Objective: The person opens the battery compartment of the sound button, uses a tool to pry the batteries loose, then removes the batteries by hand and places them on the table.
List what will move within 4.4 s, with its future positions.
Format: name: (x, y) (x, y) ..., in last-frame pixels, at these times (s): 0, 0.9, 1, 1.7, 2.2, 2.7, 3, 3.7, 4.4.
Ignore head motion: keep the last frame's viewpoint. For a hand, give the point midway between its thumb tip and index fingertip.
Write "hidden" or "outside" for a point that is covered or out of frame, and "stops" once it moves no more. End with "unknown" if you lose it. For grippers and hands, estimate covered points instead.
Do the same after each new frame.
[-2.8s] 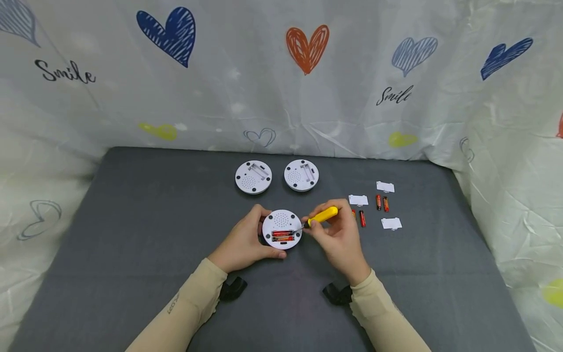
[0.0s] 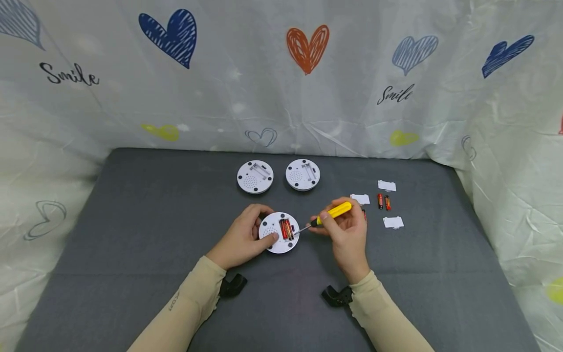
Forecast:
yellow-handled screwdriver: (325, 218) (316, 228) (319, 228) (323, 231) (325, 231) (329, 229) (337, 225) (330, 224) (326, 231)
right hand: (307, 208) (294, 225) (297, 225) (305, 228) (306, 228) (311, 223) (318, 209) (310, 209) (307, 220)

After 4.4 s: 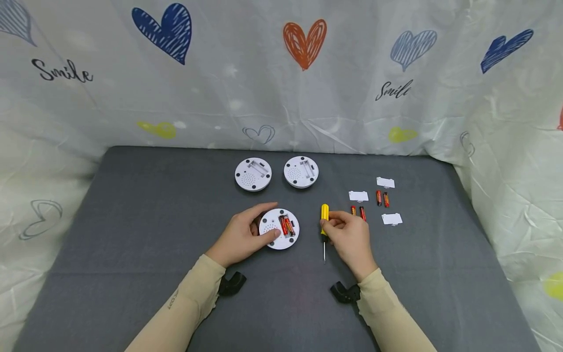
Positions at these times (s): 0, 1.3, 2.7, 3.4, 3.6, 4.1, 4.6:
red and black battery: (289, 225) (291, 229) (291, 233) (292, 237) (292, 237) (302, 236) (331, 234)
right hand: (305, 217) (273, 231) (273, 234) (272, 242) (273, 243) (281, 242) (310, 237)

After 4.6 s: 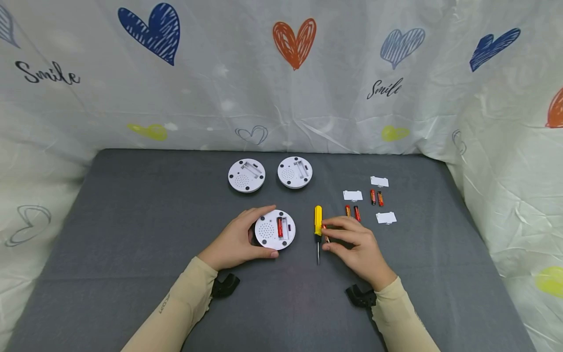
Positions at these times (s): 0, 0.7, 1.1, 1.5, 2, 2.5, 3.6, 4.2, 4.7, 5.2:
red and black battery: (325, 234) (376, 232) (383, 234) stops
right hand: (305, 238) (353, 235) (360, 235) (360, 234) (360, 234) (365, 232) (291, 231) (261, 226) stops

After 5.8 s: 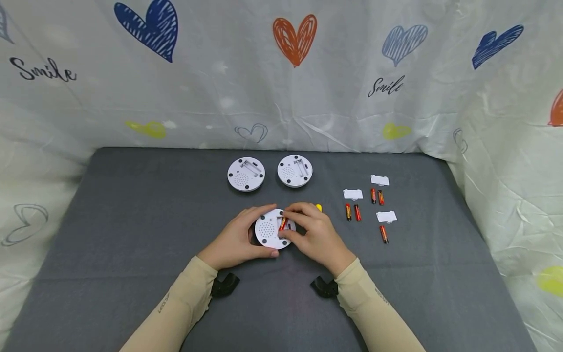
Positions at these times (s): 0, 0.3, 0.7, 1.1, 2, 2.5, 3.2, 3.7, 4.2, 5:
red and black battery: (283, 225) (285, 223) (285, 223) (292, 220) (338, 216) (371, 223) (395, 230) (394, 232) stops
right hand: (264, 223) (265, 221) (266, 221) (273, 220) (318, 218) (350, 222) (373, 228) (372, 231) (372, 232) (339, 219)

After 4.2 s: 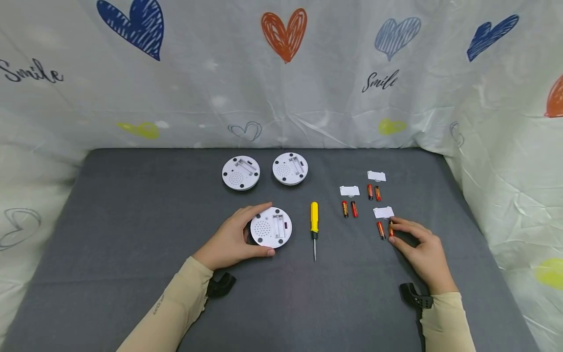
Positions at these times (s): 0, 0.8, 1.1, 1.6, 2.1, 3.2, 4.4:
round sound button with white base: (271, 227) (271, 228) (271, 228) (271, 229) (270, 229) (199, 209) (178, 183)
left hand: (257, 225) (257, 226) (257, 226) (257, 226) (255, 225) (185, 208) (155, 187)
right hand: (369, 230) (335, 217) (279, 220) (256, 232) (256, 232) (187, 211) (165, 188)

